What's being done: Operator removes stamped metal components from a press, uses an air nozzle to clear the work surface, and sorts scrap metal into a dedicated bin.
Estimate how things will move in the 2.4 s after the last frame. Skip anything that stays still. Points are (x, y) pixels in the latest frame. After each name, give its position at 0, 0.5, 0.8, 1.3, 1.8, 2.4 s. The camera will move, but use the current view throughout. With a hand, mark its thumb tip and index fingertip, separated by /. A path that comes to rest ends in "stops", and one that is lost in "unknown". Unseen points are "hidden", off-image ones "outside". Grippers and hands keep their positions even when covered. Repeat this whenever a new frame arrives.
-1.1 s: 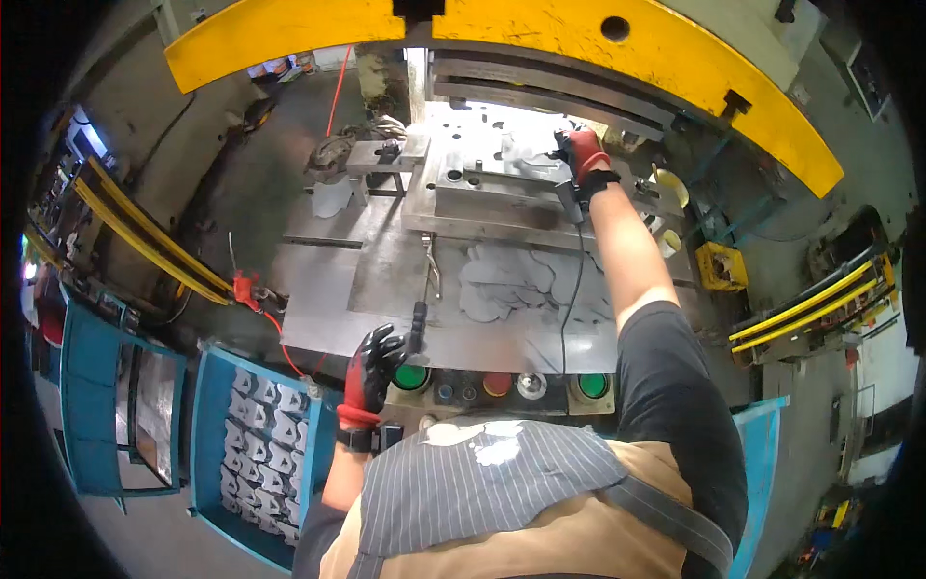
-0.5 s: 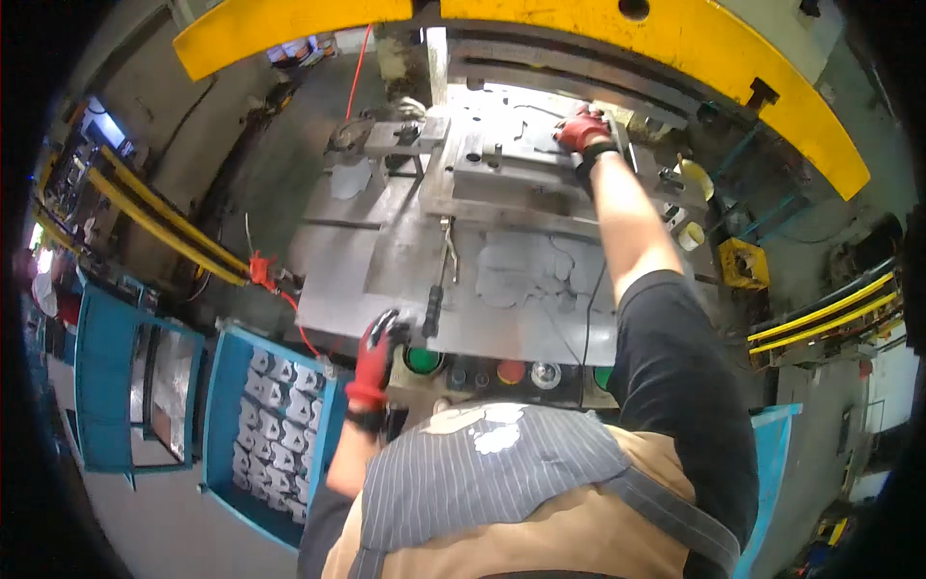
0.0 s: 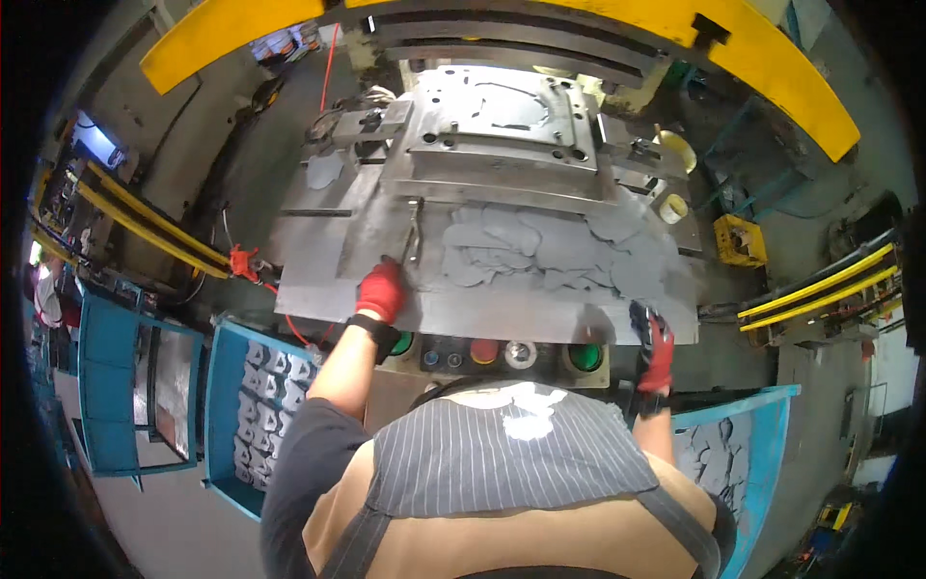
metal pickup tool with black handle: (409, 249) (299, 278) (315, 358) hidden hidden hidden
left hand: (398, 280)/(391, 260) (330, 305)/(319, 289) (322, 374)/(334, 375) (391, 349)/(382, 341) (388, 350)/(379, 349) (339, 369)/(342, 365)
right hand: (646, 323)/(647, 314) (616, 365)/(620, 354) (593, 367)/(594, 350) (585, 366)/(582, 354) (586, 355)/(581, 352) (609, 355)/(613, 356)

